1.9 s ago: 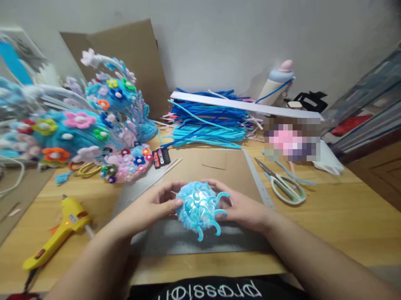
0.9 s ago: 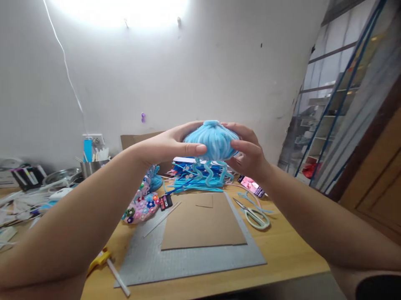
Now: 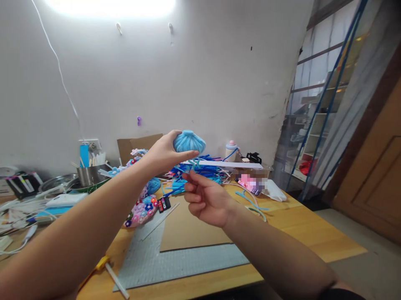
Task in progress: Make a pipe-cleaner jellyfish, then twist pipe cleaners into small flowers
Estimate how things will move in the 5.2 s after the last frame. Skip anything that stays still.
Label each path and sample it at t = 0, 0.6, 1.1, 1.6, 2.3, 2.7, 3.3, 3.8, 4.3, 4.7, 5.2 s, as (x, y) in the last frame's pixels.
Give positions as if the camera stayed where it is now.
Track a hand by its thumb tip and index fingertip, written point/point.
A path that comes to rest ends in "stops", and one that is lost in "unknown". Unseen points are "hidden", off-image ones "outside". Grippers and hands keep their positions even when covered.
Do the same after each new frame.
light blue pipe-cleaner jellyfish: (189, 148) (189, 152) (186, 157) (189, 158) (194, 160) (198, 158) (199, 159) (203, 159) (199, 161) (201, 160) (210, 157)
left hand: (194, 154)/(187, 135) (196, 160)/(186, 137) (184, 154)/(185, 145) unknown
right hand: (189, 170)/(185, 175) (193, 169)/(193, 174) (210, 167)/(210, 177) (205, 172)/(205, 182) (214, 171)/(201, 135) (202, 170)/(200, 139) (197, 172)/(201, 138) (208, 159)/(206, 144) (202, 164)/(200, 149) (207, 160)/(204, 145) (218, 167)/(213, 135)

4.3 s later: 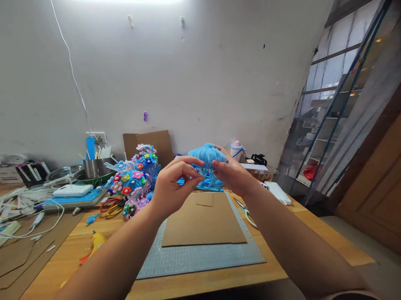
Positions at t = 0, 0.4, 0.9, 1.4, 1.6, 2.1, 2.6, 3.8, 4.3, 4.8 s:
light blue pipe-cleaner jellyfish: (208, 159) (210, 158) (221, 155) (225, 162) (226, 163) (220, 158) (216, 159) (226, 153) (219, 160) (217, 167)
left hand: (202, 177)/(197, 182) (201, 181)/(197, 185) (189, 177)/(187, 185) (210, 188)/(212, 202) (209, 190)/(209, 196) (198, 184)/(210, 181) (209, 180)/(210, 175) (212, 184)/(212, 176) (212, 180)/(208, 186) (214, 185)/(211, 190)
right hand: (211, 162)/(209, 147) (217, 158)/(213, 143) (230, 166)/(225, 132) (245, 180)/(225, 137) (247, 176)/(223, 139) (243, 152)/(213, 151) (236, 149)/(213, 150) (251, 143)/(213, 145) (243, 151)/(210, 152) (239, 163)/(214, 154)

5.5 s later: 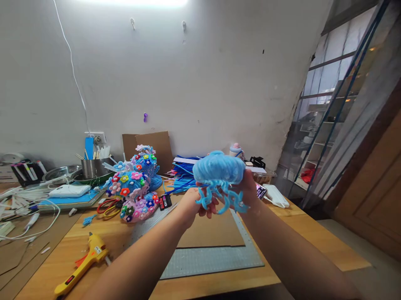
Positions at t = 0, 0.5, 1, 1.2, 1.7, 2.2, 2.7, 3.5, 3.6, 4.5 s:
light blue pipe-cleaner jellyfish: (213, 167) (210, 166) (208, 166) (206, 167) (204, 167) (207, 166) (213, 167) (210, 173) stops
left hand: (213, 189)/(216, 203) (208, 195)/(209, 211) (175, 173)/(174, 167) (198, 183)/(188, 159) (215, 196)/(192, 162) (215, 192)/(190, 169) (194, 187)/(189, 190) (203, 197)/(203, 195) (202, 194)/(200, 193) (199, 203)/(196, 198)

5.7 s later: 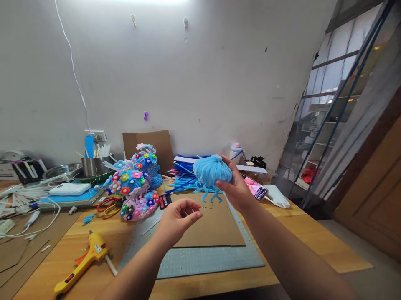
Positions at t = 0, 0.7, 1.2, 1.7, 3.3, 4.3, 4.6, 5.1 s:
light blue pipe-cleaner jellyfish: (212, 175) (217, 177) (216, 173) (220, 170) (219, 172) (202, 163) (200, 164) (203, 185)
left hand: (203, 212)/(199, 211) (187, 198)/(189, 198) (187, 200)/(192, 200) (198, 201)/(199, 210) (199, 200)/(192, 188) (204, 182)/(193, 157) (208, 187)/(198, 158) (194, 189)/(191, 174)
right hand: (216, 182)/(219, 158) (230, 181)/(222, 158) (228, 172)/(217, 156) (237, 166)/(216, 154) (239, 171)/(215, 158) (204, 169)/(207, 143) (199, 172)/(204, 144) (202, 197)/(208, 170)

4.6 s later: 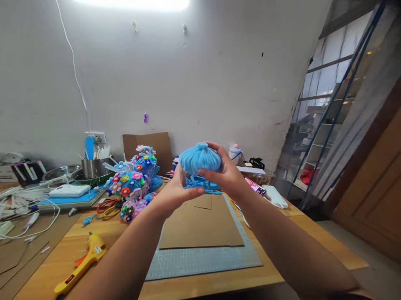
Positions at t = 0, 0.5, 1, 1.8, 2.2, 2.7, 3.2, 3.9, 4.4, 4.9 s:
light blue pipe-cleaner jellyfish: (200, 164) (203, 186) (201, 206) (203, 213) (203, 213) (204, 209) (201, 176) (215, 172) (204, 161) (207, 149)
left hand: (207, 187)/(197, 159) (194, 189)/(190, 175) (196, 213)/(194, 195) (193, 211)/(191, 198) (187, 203)/(187, 199) (189, 203)/(189, 198) (187, 178)/(201, 181) (194, 173)/(196, 176) (201, 165)/(204, 144) (206, 155)/(208, 134)
right hand: (198, 172)/(204, 145) (201, 197)/(207, 171) (200, 218)/(202, 191) (213, 207)/(210, 189) (209, 221)/(208, 192) (204, 219)/(205, 188) (214, 173)/(200, 155) (232, 161)/(209, 157) (210, 168)/(205, 136) (214, 151)/(220, 119)

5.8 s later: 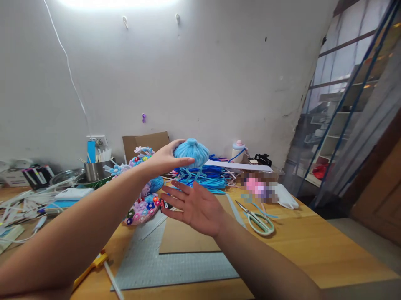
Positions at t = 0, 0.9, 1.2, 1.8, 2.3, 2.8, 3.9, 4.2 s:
light blue pipe-cleaner jellyfish: (191, 157) (184, 194) (193, 202) (190, 214) (184, 208) (189, 214) (186, 214) (185, 210)
left hand: (192, 160)/(189, 142) (172, 180)/(196, 193) (176, 194)/(202, 211) (177, 202)/(193, 204) (174, 201)/(186, 200) (180, 204)/(189, 203) (179, 203)/(190, 203) (176, 202)/(186, 202)
right hand: (192, 180)/(175, 183) (206, 192)/(201, 180) (206, 201)/(203, 194) (201, 216)/(205, 217) (200, 226)/(195, 221) (197, 229)/(195, 231) (196, 233)/(189, 223) (199, 225)/(193, 219)

